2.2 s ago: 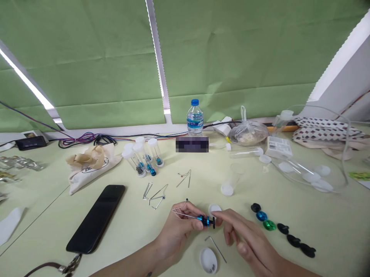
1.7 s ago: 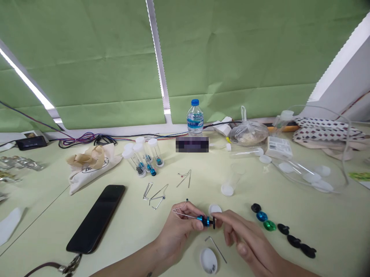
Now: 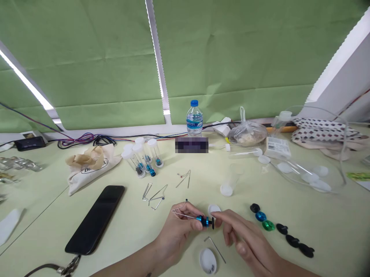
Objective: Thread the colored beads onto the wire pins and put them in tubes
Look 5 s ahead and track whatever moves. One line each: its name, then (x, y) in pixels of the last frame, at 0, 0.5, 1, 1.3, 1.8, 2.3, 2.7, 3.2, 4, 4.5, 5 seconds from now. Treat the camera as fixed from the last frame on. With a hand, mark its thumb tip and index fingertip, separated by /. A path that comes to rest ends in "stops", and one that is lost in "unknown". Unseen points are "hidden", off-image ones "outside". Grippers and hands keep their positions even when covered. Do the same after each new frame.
blue and black beaded wire pin: (203, 221) (203, 221) (204, 220) (204, 221) (204, 218) (202, 217) (197, 210) (196, 213) (193, 209) (195, 214) (194, 210)
left hand: (205, 227)/(199, 218) (206, 226)/(200, 218) (206, 226)/(200, 217) (206, 226)/(200, 218) (205, 225)/(200, 216) (203, 224)/(199, 214) (198, 216)/(193, 207) (196, 216)/(192, 207) (193, 212)/(191, 205) stops
right hand: (240, 247)/(214, 217) (239, 246)/(214, 216) (239, 246)/(213, 218) (236, 238)/(213, 213) (215, 227)/(208, 213) (214, 225)/(208, 215) (215, 225)/(208, 212) (216, 219)/(209, 210) (221, 223)/(212, 214) (220, 223)/(212, 214) (221, 225)/(213, 217)

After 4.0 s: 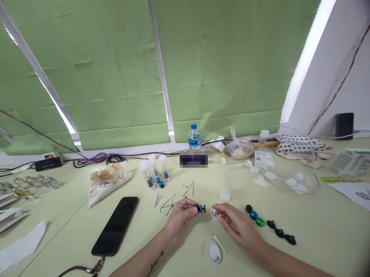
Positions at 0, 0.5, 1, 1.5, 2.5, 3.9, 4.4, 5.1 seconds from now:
blue and black beaded wire pin: (199, 208) (200, 212) (199, 209) (200, 209) (211, 225) (211, 227) (209, 224) (209, 222)
left hand: (199, 209)/(197, 206) (201, 212)/(197, 208) (199, 210)/(197, 207) (199, 209)/(197, 206) (212, 231)/(206, 222) (214, 236)/(207, 225) (212, 231)/(206, 221) (211, 230)/(206, 221)
right hand: (221, 217)/(214, 212) (221, 219)/(214, 211) (222, 220)/(214, 214) (222, 219)/(215, 215) (220, 230)/(214, 225) (221, 233)/(216, 225) (221, 230)/(215, 223) (227, 232)/(215, 218)

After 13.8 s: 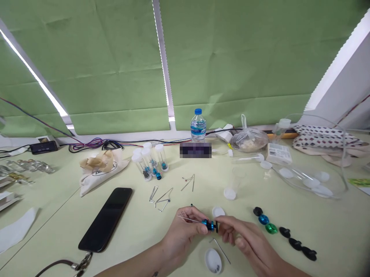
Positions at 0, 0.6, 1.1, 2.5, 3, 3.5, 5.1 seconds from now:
right hand: (238, 240)/(218, 220) (238, 238)/(217, 219) (238, 238)/(218, 219) (237, 240)/(217, 223) (237, 239)/(216, 220) (249, 239)/(227, 216) (207, 149)/(205, 143)

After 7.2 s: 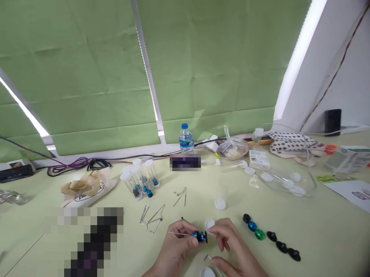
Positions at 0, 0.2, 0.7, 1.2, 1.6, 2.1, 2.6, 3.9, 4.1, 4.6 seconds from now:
blue and black beaded wire pin: (199, 236) (201, 240) (202, 245) (201, 241) (200, 240) stops
left hand: (200, 241)/(195, 235) (201, 246)/(195, 238) (203, 251)/(197, 242) (202, 248)/(196, 239) (202, 247)/(196, 238) (202, 247)/(195, 237) (201, 244)/(196, 236) stops
right hand: (214, 257)/(210, 233) (213, 257)/(207, 239) (215, 252)/(210, 246) (217, 248)/(208, 241) (217, 247)/(207, 238) (219, 245)/(208, 237) (220, 245)/(207, 238) (216, 246)/(205, 236) stops

